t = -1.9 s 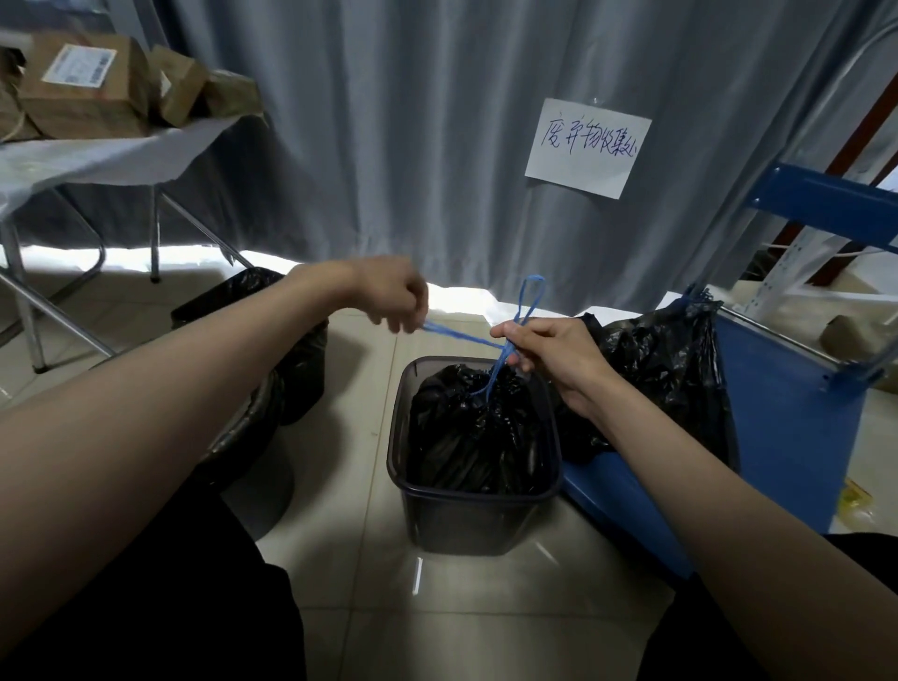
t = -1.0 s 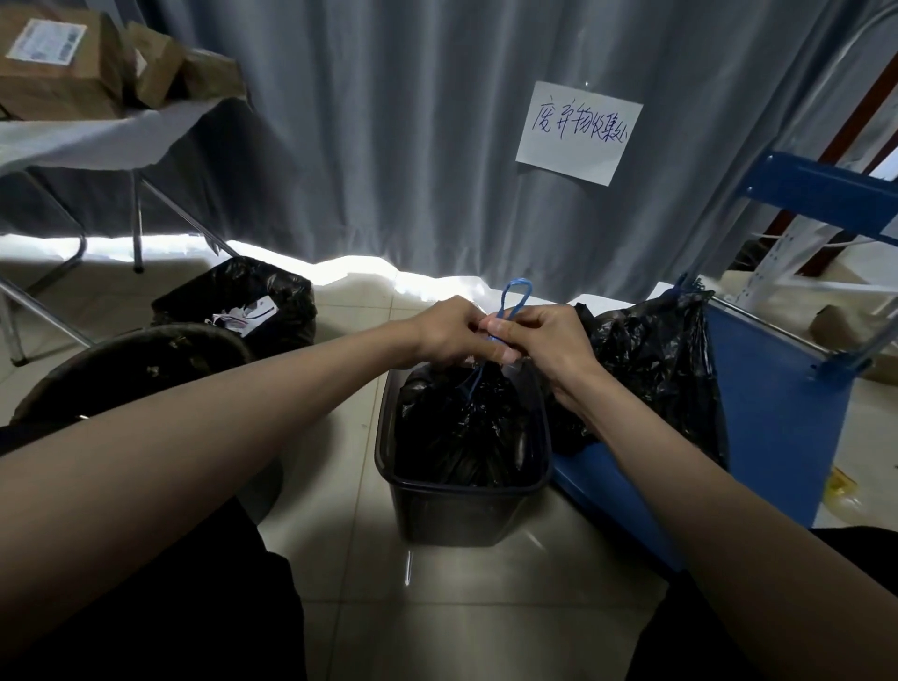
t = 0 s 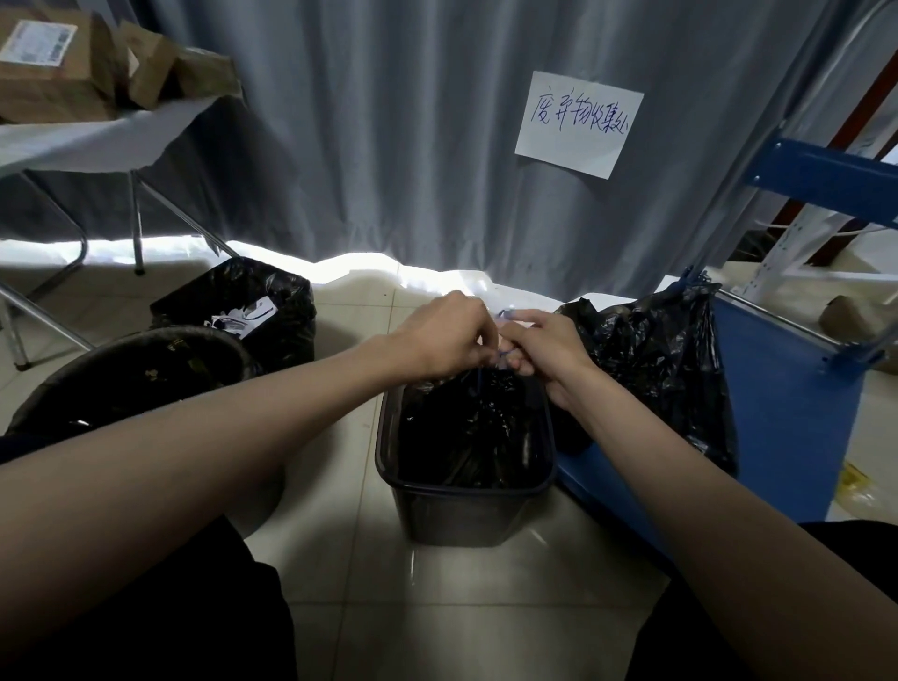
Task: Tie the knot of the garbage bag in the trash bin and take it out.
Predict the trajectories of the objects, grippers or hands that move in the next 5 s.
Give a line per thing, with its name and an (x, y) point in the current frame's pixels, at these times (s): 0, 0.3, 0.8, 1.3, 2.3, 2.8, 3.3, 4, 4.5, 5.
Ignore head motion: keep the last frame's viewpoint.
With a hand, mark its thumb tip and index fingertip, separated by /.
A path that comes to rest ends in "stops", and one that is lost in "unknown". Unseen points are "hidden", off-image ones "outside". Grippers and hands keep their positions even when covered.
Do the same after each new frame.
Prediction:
black garbage bag with blue drawstring: (469, 428) (464, 425) (463, 424) (462, 426) (469, 447) (470, 447) (468, 435) stops
left hand: (492, 352)/(492, 354) (467, 338)/(470, 347) (468, 327)/(463, 338) (420, 360)/(403, 356) (483, 403)/(487, 381) (478, 426)/(475, 402) (440, 378)/(440, 373) (453, 360)/(453, 357) (479, 337)/(480, 328) (485, 366)/(471, 360)
right hand: (495, 328)/(502, 325) (480, 321)/(478, 335) (471, 337)/(473, 346) (540, 392)/(526, 406) (505, 397)/(499, 411) (514, 419)/(513, 443) (486, 365)/(466, 371) (471, 362)/(460, 354) (464, 366)/(463, 377) (485, 367)/(472, 364)

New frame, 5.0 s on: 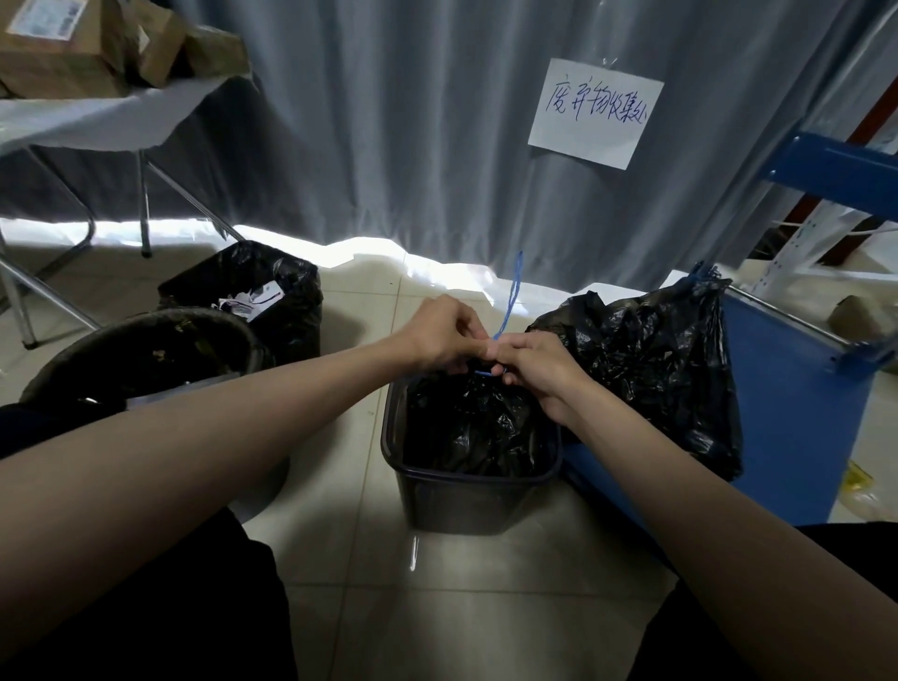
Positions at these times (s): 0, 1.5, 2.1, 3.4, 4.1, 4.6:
left hand: (494, 355)/(480, 348) (493, 362)/(482, 356) (505, 358)/(506, 340) (467, 351)/(472, 354) (454, 349)/(457, 352) (457, 342)/(459, 345)
right hand: (494, 355)/(480, 353) (503, 336)/(490, 346) (506, 341)/(500, 346) (464, 361)/(479, 363) (500, 366)/(491, 371) (506, 390)/(492, 399)

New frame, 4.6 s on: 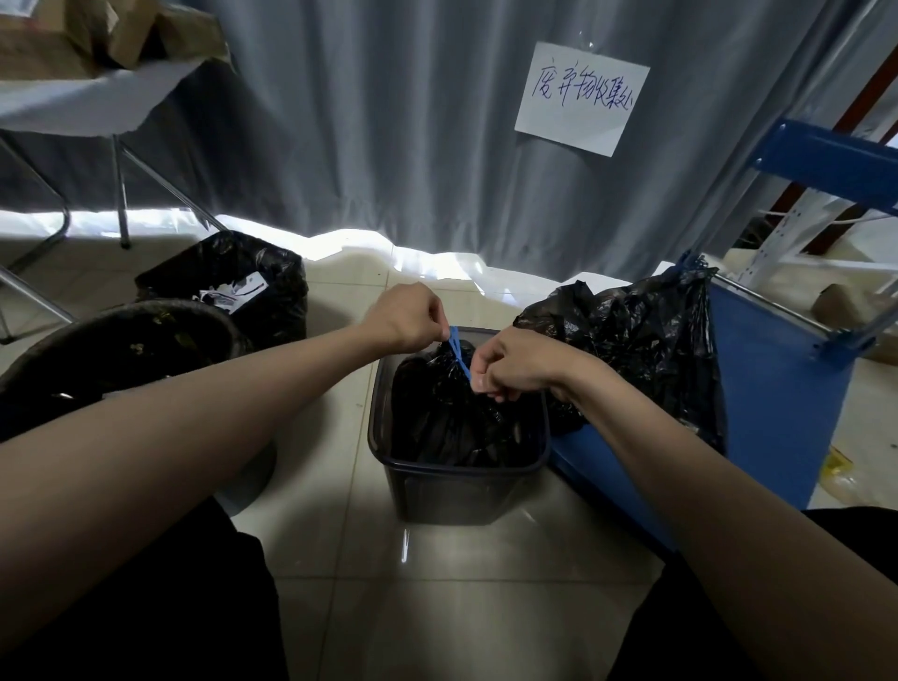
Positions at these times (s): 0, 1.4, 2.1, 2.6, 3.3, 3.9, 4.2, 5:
left hand: (443, 332)/(444, 335) (430, 339)/(432, 340) (452, 319)/(445, 311) (464, 283)/(439, 251) (467, 350)/(461, 335) (468, 351)/(472, 336) (469, 359)/(469, 340) (476, 347)/(484, 334)
right hand: (492, 380)/(478, 389) (471, 364)/(475, 369) (457, 341)/(453, 334) (489, 330)/(469, 335) (472, 336)/(468, 338) (474, 343)/(476, 339) (477, 340)/(476, 334) (501, 330)/(487, 342)

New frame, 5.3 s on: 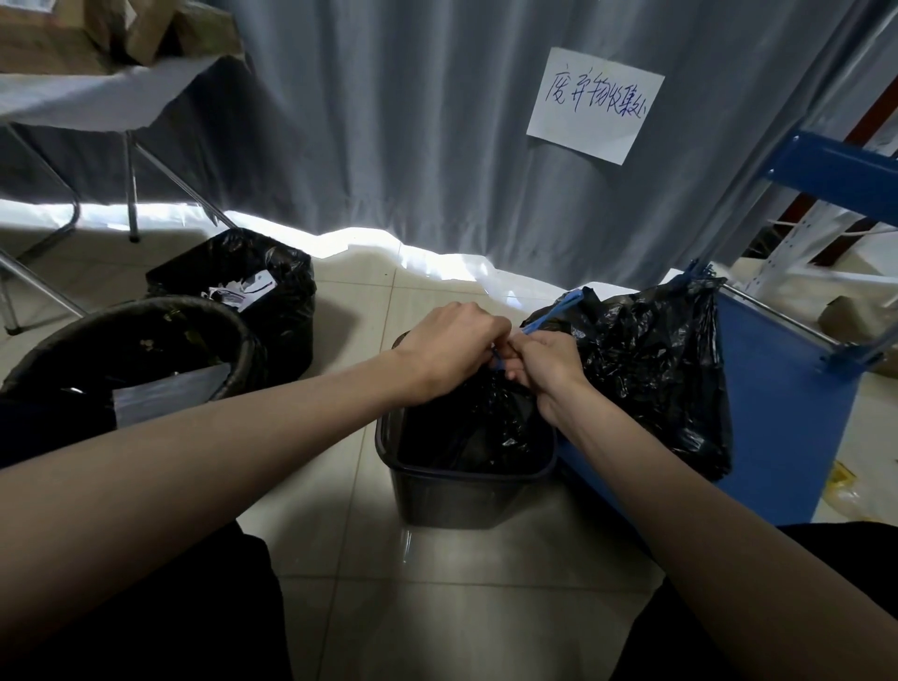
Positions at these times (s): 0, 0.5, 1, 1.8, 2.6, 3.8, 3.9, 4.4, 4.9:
left hand: (485, 348)/(495, 343) (489, 353)/(495, 349) (470, 359)/(471, 366) (461, 344)/(464, 353) (453, 340)/(469, 341) (460, 356)/(461, 350) (457, 357)/(461, 349) (461, 337)/(457, 336) (436, 383)/(457, 343)
right hand: (508, 332)/(501, 346) (500, 326)/(493, 345) (509, 328)/(504, 315) (465, 357)/(478, 361) (492, 382)/(493, 383) (489, 379)/(516, 389) (477, 392)/(512, 397) (476, 377)/(492, 388) (495, 423)/(491, 373)

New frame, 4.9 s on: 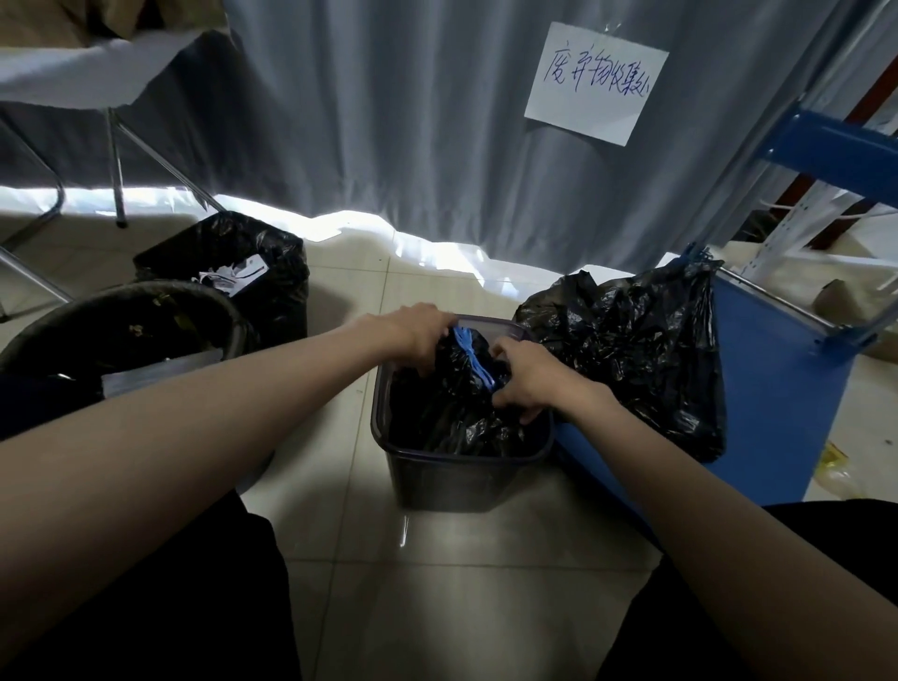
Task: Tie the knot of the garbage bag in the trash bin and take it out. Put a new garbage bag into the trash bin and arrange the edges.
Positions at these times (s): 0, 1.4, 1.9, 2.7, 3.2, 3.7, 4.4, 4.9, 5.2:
black garbage bag with blue drawstring: (460, 400) (518, 168) (501, 203) (498, 282) (485, 270) stops
empty black garbage bag: (629, 345) (629, 345) (629, 345) (629, 345) (644, 340) (649, 351) (686, 378) (731, 310) (753, 233)
left hand: (432, 367)/(452, 326) outside (483, 146)/(485, 142) (513, 229)/(511, 214) (608, 351)/(604, 332) (613, 367)/(607, 362) (660, 367)/(662, 360) (742, 244)/(752, 195) (659, 219)/(640, 184)
right hand: (491, 406)/(487, 356) outside (543, 156)/(539, 149) (565, 252)/(562, 224) (640, 366)/(643, 337) (649, 358)/(649, 363) (674, 433)/(689, 405) (766, 289)/(754, 267) (712, 147)/(686, 130)

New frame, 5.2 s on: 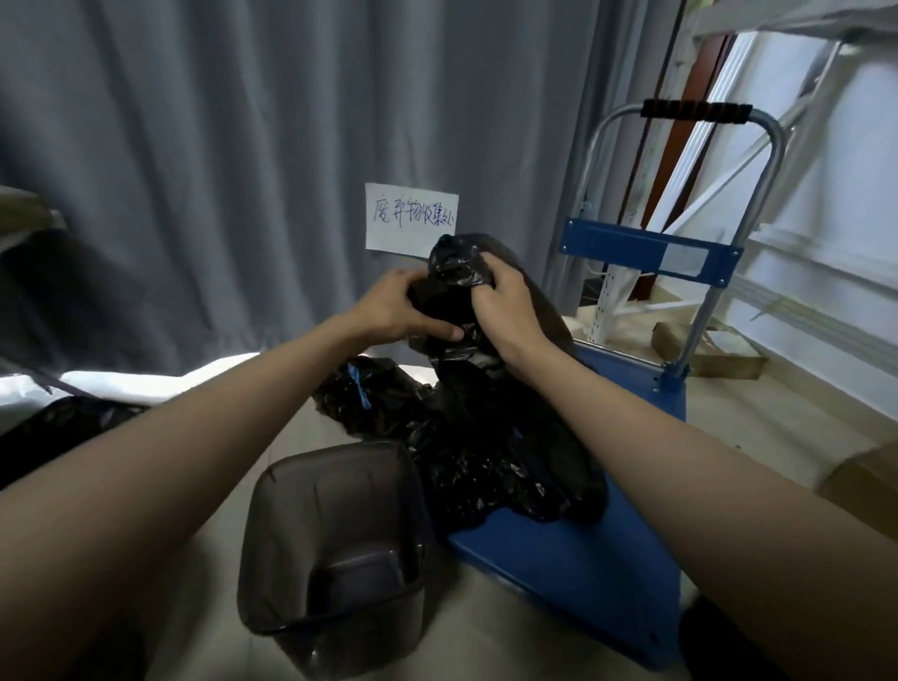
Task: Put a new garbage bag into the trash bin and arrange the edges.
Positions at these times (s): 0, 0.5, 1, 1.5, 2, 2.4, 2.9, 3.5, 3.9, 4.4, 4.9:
empty black garbage bag: (484, 358) (349, 360) (345, 470) (356, 528) (355, 525) (358, 510) (343, 505) (352, 499) (357, 498) (348, 513) (356, 535)
left hand: (457, 337)/(440, 310) (309, 318)/(324, 318) (278, 430)/(269, 371) (310, 492)/(283, 494) (294, 488)/(290, 477) (282, 459)/(280, 451) (287, 416)/(274, 431) (300, 454)/(268, 464) (284, 501)/(270, 472) (289, 489)/(302, 478) (315, 532)/(334, 474)
right hand: (471, 281)/(450, 272) (348, 376)/(366, 343) (356, 468)/(367, 454) (355, 485)/(365, 477) (364, 468)/(371, 464) (409, 433)/(401, 425) (345, 468)/(356, 415) (403, 427)/(404, 448) (408, 422)/(400, 435) (374, 503)/(372, 465) (372, 472)/(378, 492)

